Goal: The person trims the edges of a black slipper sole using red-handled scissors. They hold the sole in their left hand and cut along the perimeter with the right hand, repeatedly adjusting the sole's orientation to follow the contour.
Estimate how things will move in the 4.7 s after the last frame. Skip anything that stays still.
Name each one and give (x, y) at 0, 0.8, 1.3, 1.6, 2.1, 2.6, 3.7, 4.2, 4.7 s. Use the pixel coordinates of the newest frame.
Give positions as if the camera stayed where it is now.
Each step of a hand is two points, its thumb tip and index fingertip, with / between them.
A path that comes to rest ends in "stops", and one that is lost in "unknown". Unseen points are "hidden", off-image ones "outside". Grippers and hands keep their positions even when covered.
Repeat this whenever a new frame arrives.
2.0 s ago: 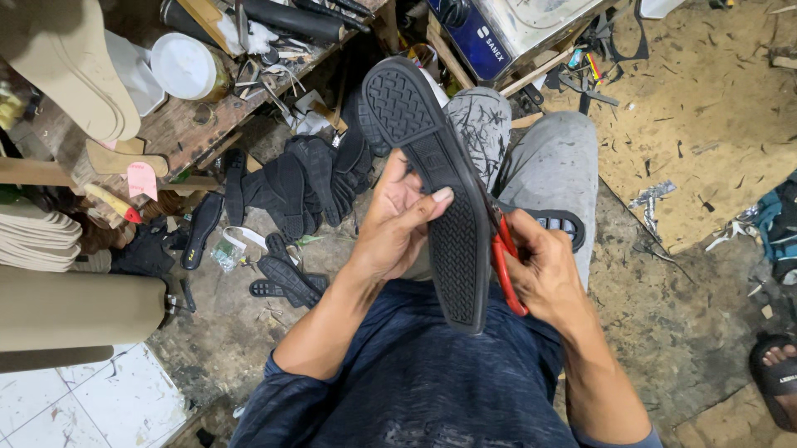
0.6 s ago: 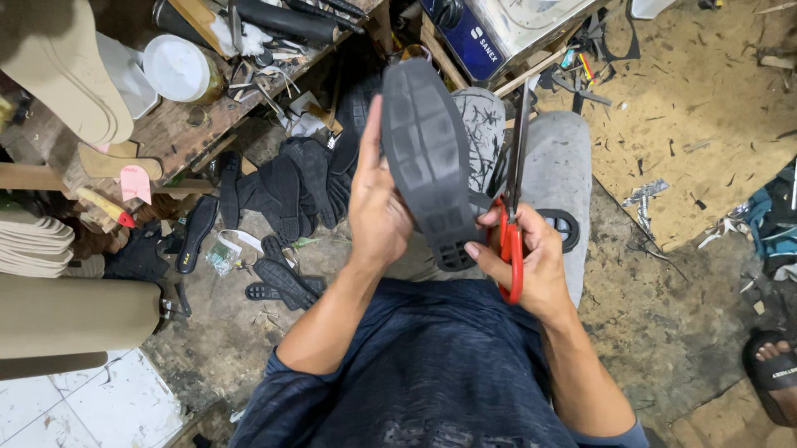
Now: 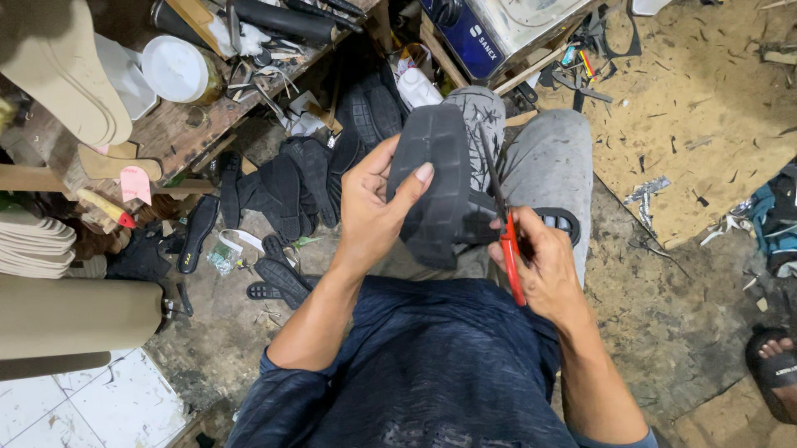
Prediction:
red-handled scissors: (507, 227) (526, 213) (528, 215) (525, 215) (569, 214) (591, 224) (553, 250) (511, 260) (513, 265)
black slipper sole: (435, 184) (407, 204) (406, 207) (407, 212) (326, 144) (344, 121) hidden hidden hidden
black slipper sole: (486, 217) (486, 217) (486, 217) (486, 217) (486, 217) (486, 217) (465, 147) (446, 132) (446, 131)
left hand: (429, 171)/(426, 131) (409, 194)/(422, 151) (407, 197)/(420, 153) (408, 208)/(430, 163) (306, 142)/(297, 132) (343, 131)/(319, 105) (449, 155)/(456, 134) (445, 168)/(438, 119) (445, 169)/(440, 123)
right hand: (492, 246)/(502, 227) (518, 249)/(559, 223) (522, 248)/(557, 223) (524, 251)/(551, 218) (555, 239)/(568, 224) (576, 247)/(577, 240) (537, 266)/(532, 261) (503, 282)/(499, 265) (503, 286)/(510, 282)

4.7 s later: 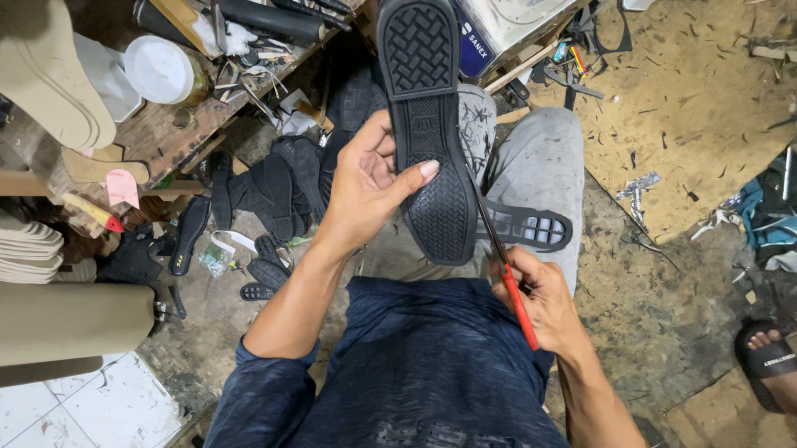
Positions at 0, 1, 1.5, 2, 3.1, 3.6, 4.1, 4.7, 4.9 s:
red-handled scissors: (504, 264) (501, 260) (511, 262) (507, 260) (512, 227) (503, 237) (500, 237) (496, 247) (494, 252)
black slipper sole: (430, 134) (424, 142) (447, 152) (446, 197) (468, 223) (446, 203) (446, 215) stops
left hand: (433, 170)/(426, 123) (433, 169)/(426, 125) (444, 180)/(444, 144) (442, 186)/(436, 139) (462, 216)/(461, 162) (435, 170)/(436, 134) (413, 164)/(408, 129) stops
right hand: (494, 285)/(501, 281) (500, 287)/(489, 278) (498, 274)/(510, 280) (493, 261)/(507, 262) (498, 236)/(506, 230) (491, 255)/(485, 256) (483, 260)/(510, 249) (480, 262)/(501, 254) (481, 264)/(501, 259)

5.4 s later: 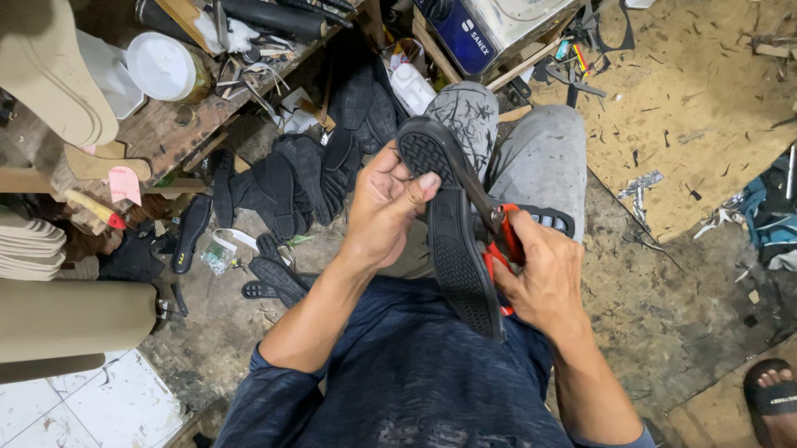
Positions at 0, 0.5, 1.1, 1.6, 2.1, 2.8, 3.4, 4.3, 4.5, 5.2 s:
red-handled scissors: (493, 227) (499, 227) (501, 215) (506, 221) (502, 227) (541, 207) (479, 205) (495, 217) (486, 222) (509, 206)
black slipper sole: (451, 221) (440, 203) (434, 192) (401, 176) (400, 186) (298, 27) (365, 130) (341, 83) (339, 81) (373, 113)
left hand: (429, 176)/(428, 137) (430, 180)/(429, 139) (428, 185)/(432, 145) (404, 182)/(418, 128) (395, 191)/(423, 148) (292, 93)/(246, 55) (405, 162)/(392, 131) (392, 150)/(333, 70) (393, 150)/(336, 74) (389, 148)/(379, 95)
right hand: (485, 253)/(508, 229) (478, 250)/(514, 226) (476, 245)/(511, 213) (494, 256)/(520, 222) (492, 263)/(520, 235) (523, 231)/(534, 234) (451, 246)/(497, 197) (471, 250)/(506, 235) (467, 260)/(500, 225) (477, 238)/(496, 224)

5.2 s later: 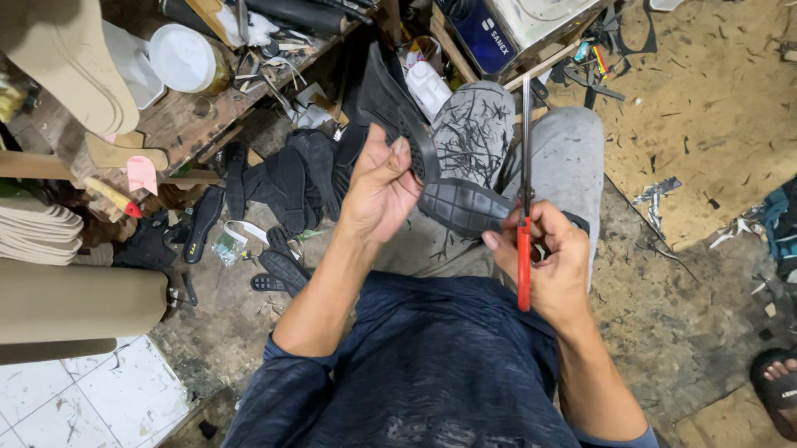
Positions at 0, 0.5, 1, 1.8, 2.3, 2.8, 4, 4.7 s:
red-handled scissors: (524, 209) (619, 203) (552, 218) (527, 225) (550, 226) (557, 227) (579, 225) (576, 227)
black slipper sole: (392, 112) (395, 112) (418, 212) (434, 208) (426, 230) (420, 239) (421, 293) (419, 293)
left hand: (408, 148)/(399, 94) (435, 168)/(419, 125) (430, 197)/(425, 191) (436, 218)/(442, 213) (421, 242)/(424, 233) (419, 251)/(419, 242) (418, 284)/(427, 284) (412, 287)/(423, 289)
right hand: (490, 239)/(510, 227) (512, 222)/(554, 206) (523, 249)/(566, 220) (500, 256)/(543, 233) (534, 268)/(588, 236) (548, 266)/(600, 232) (606, 251)/(635, 197) (604, 258)/(637, 209)

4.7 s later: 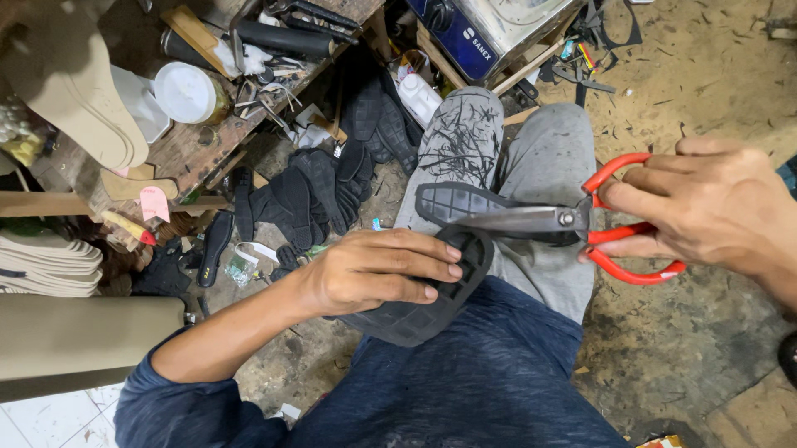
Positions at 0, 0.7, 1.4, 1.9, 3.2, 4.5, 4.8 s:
red-handled scissors: (573, 220) (507, 241) (504, 253) (502, 266) (505, 241) (505, 228) (486, 225)
black slipper sole: (421, 296) (384, 143) (396, 149) (393, 158) (429, 180) (407, 182) (412, 185)
left hand: (414, 290)/(424, 291) (410, 178)/(404, 142) (439, 199)/(411, 143) (425, 186)/(395, 138) (453, 217)/(437, 166) (409, 180)/(379, 123) (420, 185)/(387, 127)
right hand: (604, 248)/(630, 197) (499, 263)/(507, 249) (490, 272)/(515, 260) (488, 281)/(512, 277) (497, 248)/(512, 249) (485, 247)/(509, 235) (477, 249)/(502, 223)

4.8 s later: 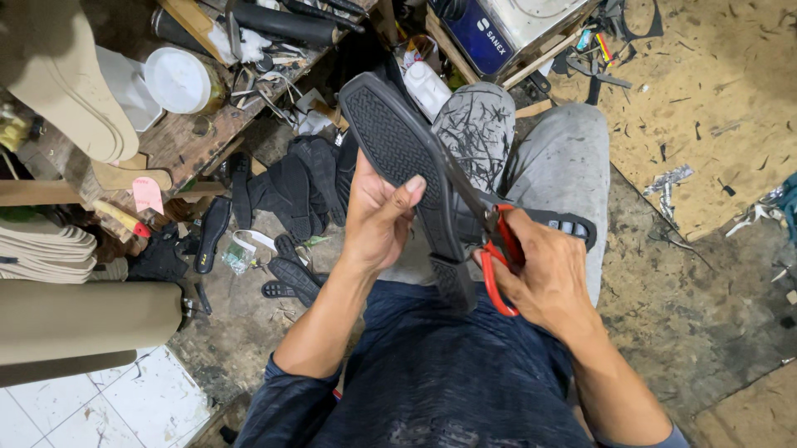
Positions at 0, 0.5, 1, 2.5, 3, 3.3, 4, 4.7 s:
red-handled scissors: (488, 228) (491, 231) (491, 231) (494, 242) (492, 237) (479, 238) (475, 230) (490, 225)
black slipper sole: (413, 184) (415, 184) (415, 184) (438, 184) (393, 174) (384, 158) (400, 171) (422, 197)
left hand: (422, 184)/(389, 121) (425, 190)/(388, 120) (426, 191)/(396, 114) (434, 190)/(422, 135) (364, 140)/(362, 105) (355, 138)/(352, 107) (371, 151)/(368, 120) (414, 178)/(410, 149)
right hand: (477, 252)/(505, 226) (475, 253)/(502, 232) (478, 254)/(508, 245) (471, 263)/(482, 255) (473, 262)/(502, 230) (464, 271)/(498, 240) (468, 256)/(496, 241) (471, 255)/(503, 229)

